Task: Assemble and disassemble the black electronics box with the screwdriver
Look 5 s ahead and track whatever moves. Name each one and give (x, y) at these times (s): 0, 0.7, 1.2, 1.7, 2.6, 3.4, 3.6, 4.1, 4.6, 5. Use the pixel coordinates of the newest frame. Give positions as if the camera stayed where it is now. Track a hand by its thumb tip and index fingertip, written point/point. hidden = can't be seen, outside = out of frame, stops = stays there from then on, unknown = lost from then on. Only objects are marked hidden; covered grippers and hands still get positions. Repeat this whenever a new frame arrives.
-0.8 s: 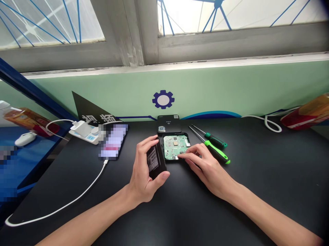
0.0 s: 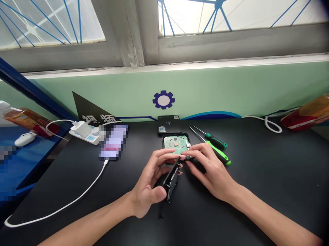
black box cover with metal plate: (170, 183) (166, 178) (171, 184) (173, 190) (180, 200) (181, 203) (181, 203) (180, 191) stops
large lime-green and black screwdriver: (213, 148) (213, 148) (213, 148) (213, 148) (213, 148) (213, 148) (213, 148) (213, 148) (213, 147) (214, 139)
left hand: (164, 195)/(174, 152) (155, 169)/(173, 152) (159, 168)/(179, 156) (167, 174)/(184, 162) (178, 204)/(187, 171) (179, 213)/(192, 181) (182, 215)/(191, 180) (183, 200)/(187, 172) stops
right hand: (191, 161)/(182, 154) (191, 161)/(182, 158) (181, 188)/(179, 164) (184, 192)/(180, 172) (191, 207)/(178, 186) (215, 139)/(214, 136) (215, 139)/(213, 138) (209, 144)/(210, 142) (208, 144)/(209, 142) (212, 138)/(210, 135)

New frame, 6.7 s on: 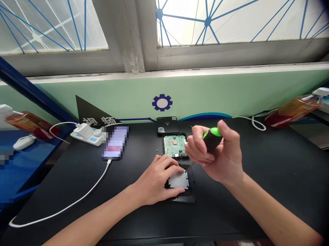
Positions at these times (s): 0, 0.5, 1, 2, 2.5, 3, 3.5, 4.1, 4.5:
large lime-green and black screwdriver: (208, 143) (207, 149) (199, 153) (205, 146) (206, 148) (207, 150) (207, 152) (207, 150) (205, 148)
right hand: (225, 111)/(210, 154) (220, 121)/(208, 160) (208, 134)/(195, 151) (216, 123)/(197, 150) (211, 126)/(201, 160) (218, 127)/(203, 158) (224, 132)/(201, 154) (222, 134)/(202, 157) (214, 128)/(203, 147)

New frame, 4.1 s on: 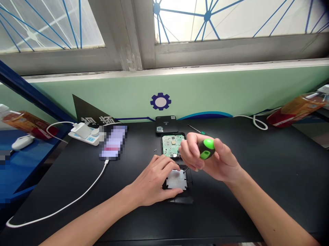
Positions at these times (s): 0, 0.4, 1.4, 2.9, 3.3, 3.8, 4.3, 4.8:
right hand: (218, 135)/(198, 159) (211, 128)/(199, 148) (214, 129)/(201, 154) (217, 125)/(200, 156) (220, 135)/(199, 149) (226, 122)/(198, 149) (223, 120)/(202, 155) (218, 120)/(206, 165)

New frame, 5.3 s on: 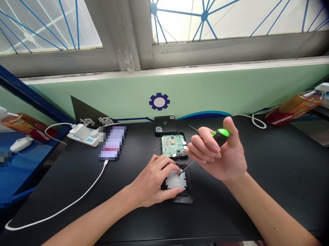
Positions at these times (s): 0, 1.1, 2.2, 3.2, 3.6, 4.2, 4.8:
black box cover with metal plate: (176, 183) (176, 183) (176, 183) (177, 183) (175, 180) (175, 177) (175, 177)
large lime-green and black screwdriver: (211, 145) (215, 143) (214, 144) (216, 151) (212, 157) (212, 154) (208, 167)
tiny screw: (179, 174) hidden (156, 150) stops
left hand: (181, 189)/(180, 174) (156, 150)/(162, 145) (153, 153)/(157, 155) (180, 187)/(182, 177) (179, 184)/(184, 183) (179, 180)/(184, 178) (179, 180)/(184, 178)
right hand: (231, 111)/(221, 154) (229, 110)/(225, 146) (225, 111)/(223, 145) (229, 117)/(227, 166) (219, 122)/(221, 175) (223, 122)/(219, 171) (234, 161)/(205, 163)

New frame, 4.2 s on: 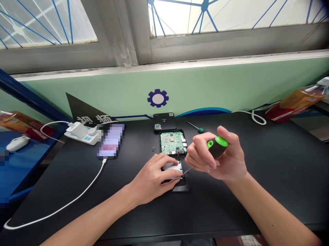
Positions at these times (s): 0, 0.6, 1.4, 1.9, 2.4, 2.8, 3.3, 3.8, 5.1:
large lime-green and black screwdriver: (211, 150) (208, 164) (203, 154) (194, 156) (202, 154) (202, 155) (207, 159) (203, 155) (202, 157)
right hand: (223, 118)/(219, 168) (235, 158)/(204, 160) (224, 155)/(199, 155) (210, 140)/(187, 147) (228, 133)/(203, 170) (212, 133)/(198, 156) (236, 153)/(203, 171) (210, 128)/(199, 162) (210, 129)/(196, 157)

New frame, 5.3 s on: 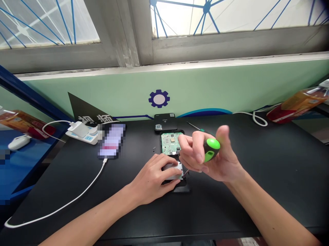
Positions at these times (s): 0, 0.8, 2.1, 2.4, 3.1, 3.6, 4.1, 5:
large lime-green and black screwdriver: (206, 152) (208, 152) (211, 143) stops
tiny screw: hidden hidden (177, 173) (169, 164) (155, 147) stops
left hand: (178, 178)/(183, 174) (178, 178)/(183, 174) (175, 173)/(176, 173) (161, 156)/(165, 162) (152, 147)/(152, 150) (150, 148)/(151, 152) (151, 147)/(149, 155) (170, 179)/(166, 167)
right hand: (223, 124)/(202, 166) (216, 120)/(204, 163) (221, 111)/(221, 150) (218, 113)/(223, 147) (221, 110)/(223, 148) (220, 111)/(221, 148) (223, 109)/(219, 148) (224, 109)/(218, 149)

